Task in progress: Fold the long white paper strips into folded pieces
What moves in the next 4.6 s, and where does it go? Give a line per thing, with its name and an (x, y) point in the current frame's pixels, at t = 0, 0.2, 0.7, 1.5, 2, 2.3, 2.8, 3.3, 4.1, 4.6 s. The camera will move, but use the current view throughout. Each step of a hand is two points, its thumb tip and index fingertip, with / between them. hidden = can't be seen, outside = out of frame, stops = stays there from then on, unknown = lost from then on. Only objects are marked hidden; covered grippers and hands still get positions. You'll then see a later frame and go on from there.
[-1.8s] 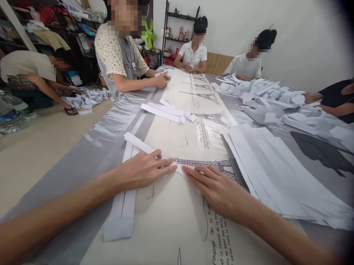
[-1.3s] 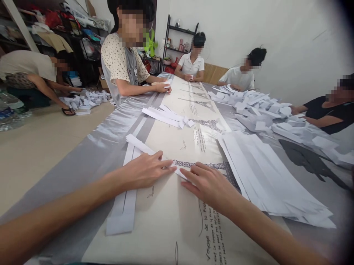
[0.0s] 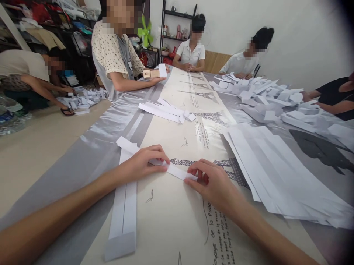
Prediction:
left hand: (168, 168)/(170, 167) (169, 167)/(169, 167) (171, 166)/(169, 167) (175, 169)/(169, 167) (162, 164)/(167, 168) (160, 163)/(162, 165) (155, 161)/(149, 162) (162, 161)/(158, 159) (162, 156)/(158, 160) (158, 158)/(158, 159)
right hand: (190, 179)/(190, 178) (192, 177)/(194, 183) (193, 176)/(194, 184) (201, 193)/(183, 182) (192, 181)/(182, 181) (182, 175)/(166, 170) (179, 180)/(181, 188) (175, 175)/(167, 173) (176, 176)/(164, 170) (173, 176)/(166, 171)

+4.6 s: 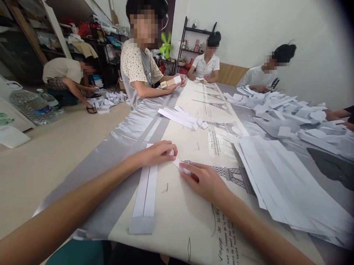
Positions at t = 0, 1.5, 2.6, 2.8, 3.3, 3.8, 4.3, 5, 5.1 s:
white paper strip: (175, 160) (177, 150) (179, 164) (178, 169) (182, 170) stops
folded white paper strip with end tab: (146, 185) (146, 185) (159, 175) (160, 174) (165, 175) stops
left hand: (175, 156)/(173, 157) (155, 122)/(153, 121) unknown
right hand: (186, 172)/(180, 168) (197, 171)/(198, 177) (193, 192)/(183, 192) (186, 197)/(173, 198) (184, 212)/(182, 211) (185, 213)/(178, 219) (181, 206)/(176, 206) (180, 210)/(180, 207) (179, 210)/(180, 212)

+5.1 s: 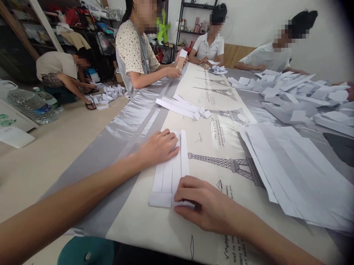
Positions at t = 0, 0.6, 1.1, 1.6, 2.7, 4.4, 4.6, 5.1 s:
white paper strip: (180, 166) (180, 168) (180, 170) (180, 170) (180, 169) (194, 153) (195, 154) (192, 155)
left hand: (179, 147)/(174, 145) (178, 146)/(174, 145) (182, 154)/(175, 147) (182, 154)/(175, 148) (182, 155)/(175, 148) (194, 176)/(195, 176) (197, 180)/(194, 177) (198, 181)/(194, 181)
right hand: (179, 208)/(180, 210) (178, 209)/(177, 216) (176, 207)/(175, 211) (176, 203)/(174, 209) (188, 226)/(170, 211) (207, 170)/(205, 158) (211, 187)/(210, 180) (209, 181)/(208, 188)

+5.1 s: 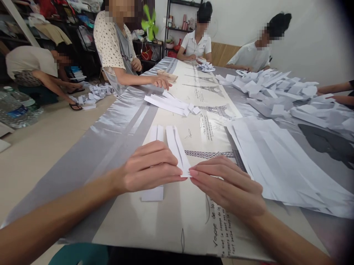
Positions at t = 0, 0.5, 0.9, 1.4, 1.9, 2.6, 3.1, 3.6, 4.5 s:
white paper strip: (178, 150) (177, 149) (174, 150) (172, 148) (171, 148) (165, 147) (146, 150) (146, 156) (146, 163)
left hand: (184, 175)/(180, 175) (181, 177)/(180, 174) (178, 178)/(175, 176) (180, 179)/(171, 179) (180, 176)/(179, 180) (176, 171)/(167, 177) (181, 162)/(183, 156) (179, 151)/(173, 162) (183, 150)/(179, 161)
right hand: (195, 174)/(193, 180) (197, 179)/(189, 183) (196, 182)/(188, 182) (194, 174)/(191, 178) (201, 181)/(190, 183) (195, 171)/(190, 173) (190, 163)/(185, 149) (183, 163)/(188, 180) (193, 156)/(195, 178)

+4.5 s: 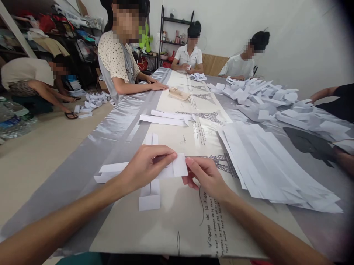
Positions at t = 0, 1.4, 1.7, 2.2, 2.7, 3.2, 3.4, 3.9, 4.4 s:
white paper strip: (143, 169) (131, 185) (132, 185) (142, 179) (168, 145) (174, 143) (179, 145) (170, 135) (169, 122)
left hand: (177, 156)/(174, 166) (177, 168)/(174, 176) (176, 165)/(172, 174) (169, 162)/(161, 171) (139, 144)/(135, 152) (141, 131)/(143, 132) (155, 145)/(156, 145) (148, 141)/(146, 134) (147, 125)/(146, 122)
right hand: (186, 160)/(189, 182) (178, 179)/(185, 190) (178, 173)/(186, 188) (187, 163)/(194, 177) (209, 141)/(217, 157) (210, 145)/(215, 157) (211, 148)/(215, 157) (231, 153)/(231, 153) (239, 150)/(233, 149)

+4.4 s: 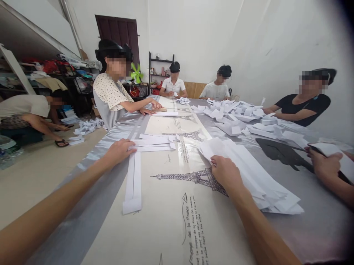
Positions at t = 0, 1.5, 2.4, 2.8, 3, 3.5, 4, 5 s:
white paper strip: (154, 146) (146, 151) stops
wide white paper strip: (224, 160) (224, 162) (201, 159) (160, 186) (161, 189) (158, 187) (160, 181) (156, 189)
left hand: (136, 149)/(136, 147) (135, 159)/(135, 149) (143, 156)/(151, 155) (149, 163)/(153, 165) (150, 163)/(152, 168) (152, 165)/(155, 181) (126, 152)/(159, 168) (140, 154)/(142, 160)
right hand: (216, 165)/(212, 164) (215, 160)/(217, 166) (191, 153)/(194, 158) (164, 164)/(166, 157) (161, 170)/(165, 162) (156, 172)/(151, 171) (159, 173)/(154, 163) (153, 175)/(157, 183)

